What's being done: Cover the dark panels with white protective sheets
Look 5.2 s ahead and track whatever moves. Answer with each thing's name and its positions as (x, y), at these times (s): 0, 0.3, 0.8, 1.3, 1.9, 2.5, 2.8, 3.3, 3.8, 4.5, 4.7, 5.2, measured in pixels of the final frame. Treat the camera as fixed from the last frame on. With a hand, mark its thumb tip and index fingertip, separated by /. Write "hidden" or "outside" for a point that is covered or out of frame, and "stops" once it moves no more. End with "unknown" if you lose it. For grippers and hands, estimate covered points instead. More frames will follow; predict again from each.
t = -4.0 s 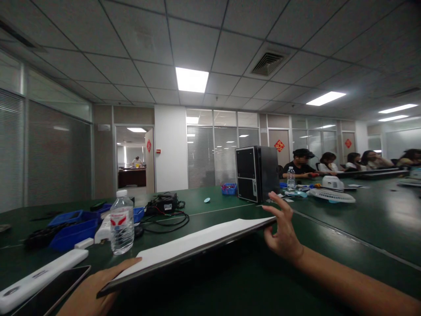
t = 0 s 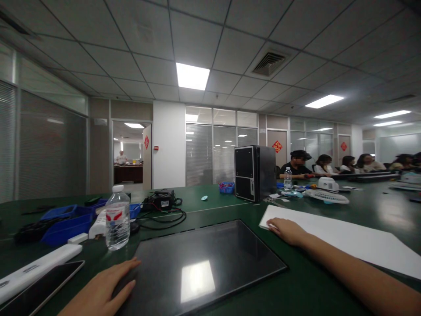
opaque white sheet: (342, 239) (341, 239) (289, 226) (257, 232) (236, 244) (204, 260) (196, 263) (200, 263) stops
translucent white sheet: hidden hidden (346, 239) (346, 239) (346, 239) (346, 239) (346, 239) (346, 239) (346, 239) (351, 239) (348, 239) (312, 232)
right hand: (271, 227)/(268, 226) (273, 224)/(273, 228) (252, 226)/(244, 228) (252, 245)/(244, 241) (255, 241)/(250, 239) (255, 235)/(255, 237) (250, 252)/(248, 252) (253, 249)/(247, 248) (257, 233)/(262, 240) (277, 226)/(278, 227) (281, 220)/(282, 224) (262, 222)/(261, 223)

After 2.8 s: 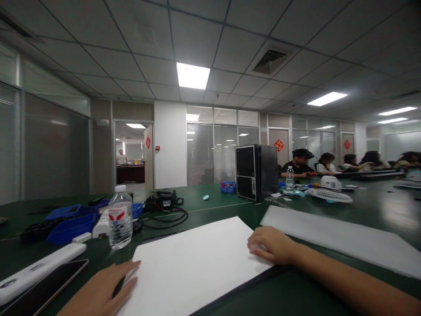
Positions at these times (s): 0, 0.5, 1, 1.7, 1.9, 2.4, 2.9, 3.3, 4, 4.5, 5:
translucent white sheet: (342, 237) (342, 237) (342, 237) (353, 239) (351, 239) (313, 232) (283, 239) (272, 238) (241, 248) (227, 253) (216, 257)
left hand: (132, 279)/(137, 265) (132, 279)/(138, 260) (129, 278)/(135, 262) (134, 282)/(141, 261) (135, 283)/(141, 262) (130, 285)/(139, 263) stops
right hand: (251, 251)/(250, 251) (255, 249)/(249, 247) (259, 232)/(264, 239) (279, 226)/(280, 226) (283, 219)/(284, 224) (263, 222)/(262, 223) (261, 232)/(258, 235) (267, 227)/(269, 230) (263, 228)/(261, 233) (262, 230)/(257, 228) (261, 232)/(255, 231)

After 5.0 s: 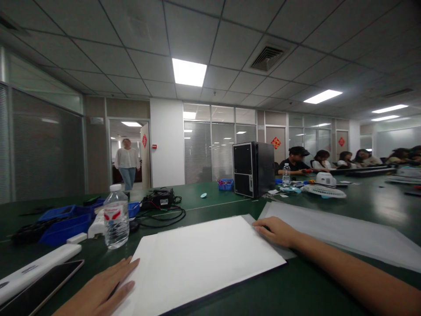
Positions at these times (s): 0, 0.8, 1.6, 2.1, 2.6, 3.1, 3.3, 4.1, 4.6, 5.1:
translucent white sheet: (210, 255) (209, 255) (192, 262) (192, 262) (192, 262) (192, 262) (192, 262) hidden hidden hidden
translucent white sheet: (342, 233) (342, 233) (341, 234) (264, 228) (252, 231) (214, 252) (214, 252) (203, 258) stops
right hand: (257, 228)/(251, 227) (257, 228)/(251, 226) (278, 220)/(275, 212) (250, 233)/(242, 218) (263, 226)/(263, 223) (252, 229)/(250, 228) (258, 227)/(257, 230) (253, 231)/(247, 231) (275, 221)/(278, 219) (276, 220)/(271, 212)

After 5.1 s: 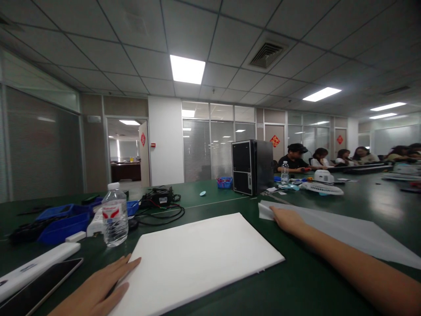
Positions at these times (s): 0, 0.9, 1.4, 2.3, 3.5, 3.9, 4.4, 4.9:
translucent white sheet: (335, 229) (245, 227) (204, 250) (197, 257) stops
right hand: (274, 217)/(270, 209) (261, 222)/(261, 214) (248, 231)/(245, 231) (248, 232)/(246, 236) (247, 237)/(245, 240) (247, 245)/(240, 243) (252, 288)/(228, 246) (248, 281)/(232, 256)

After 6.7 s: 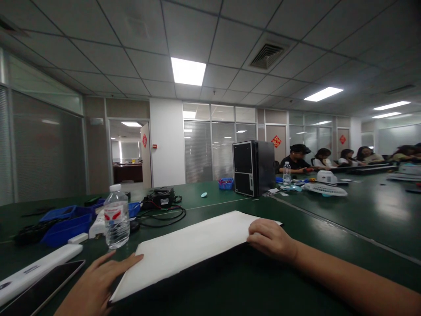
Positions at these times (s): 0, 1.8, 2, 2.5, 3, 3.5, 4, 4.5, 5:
dark glossy panel: (197, 268) (315, 214) (304, 226) (212, 253) (208, 250) (204, 255) stops
translucent white sheet: (194, 244) hidden hidden (336, 224) (338, 221) (336, 225) (273, 220) (251, 231) (231, 246)
left hand: (125, 289)/(137, 258) (128, 277)/(130, 259) (129, 275)/(130, 259) (121, 263)/(131, 253) (135, 284)/(143, 265) (135, 288)/(143, 276) (134, 294)/(148, 276) (135, 295)/(148, 277) (138, 294)/(151, 276)
right hand: (251, 242)/(248, 241) (316, 199)/(313, 197) (310, 210)/(303, 204) (261, 264)/(250, 257) (278, 216)/(281, 210) (285, 217)/(282, 216) (261, 228)/(255, 225) (264, 226)/(263, 224) (253, 232)/(251, 232)

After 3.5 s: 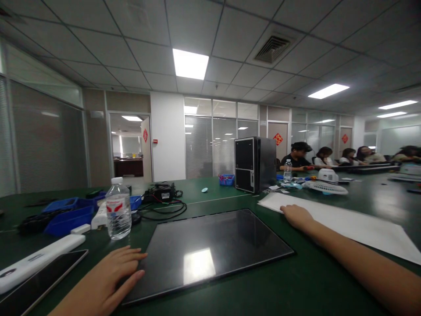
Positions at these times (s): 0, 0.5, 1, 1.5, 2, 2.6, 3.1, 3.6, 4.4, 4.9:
dark glossy panel: (210, 246) (210, 246) (210, 246) (210, 246) (210, 246) (210, 246) (210, 246) (213, 281) stops
translucent white sheet: (339, 222) (276, 215) (253, 225) (233, 239) (229, 240) (212, 243) (213, 247) (211, 248) (206, 248) (206, 248)
left hand: (138, 277)/(146, 266) (138, 283)/(151, 266) (138, 283)/(151, 267) (141, 282)/(154, 266) (139, 284)/(152, 267) (140, 282)/(154, 263) (142, 281)/(150, 271) (141, 281)/(148, 272) (139, 280)/(146, 275) (138, 282)/(141, 282)
right hand: (287, 213)/(283, 212) (263, 223)/(257, 220) (266, 221)/(264, 219) (255, 226)/(252, 227) (266, 217)/(268, 222) (255, 229)/(253, 230) (257, 226)/(252, 224) (262, 222)/(261, 223) (269, 216)/(265, 210) (282, 216)/(281, 215)

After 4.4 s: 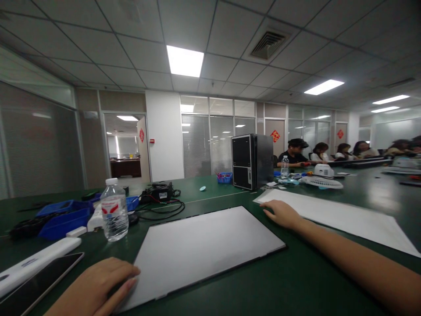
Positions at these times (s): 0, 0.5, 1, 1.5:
translucent white sheet: (332, 217) (328, 217) (326, 220) (324, 220)
left hand: (133, 282)/(141, 276) (132, 284)/(136, 284) (133, 283)/(139, 281) (133, 282)/(139, 281)
right hand: (265, 212)/(261, 207) (278, 212)/(278, 211) (279, 212)/(275, 210) (276, 213)/(273, 212)

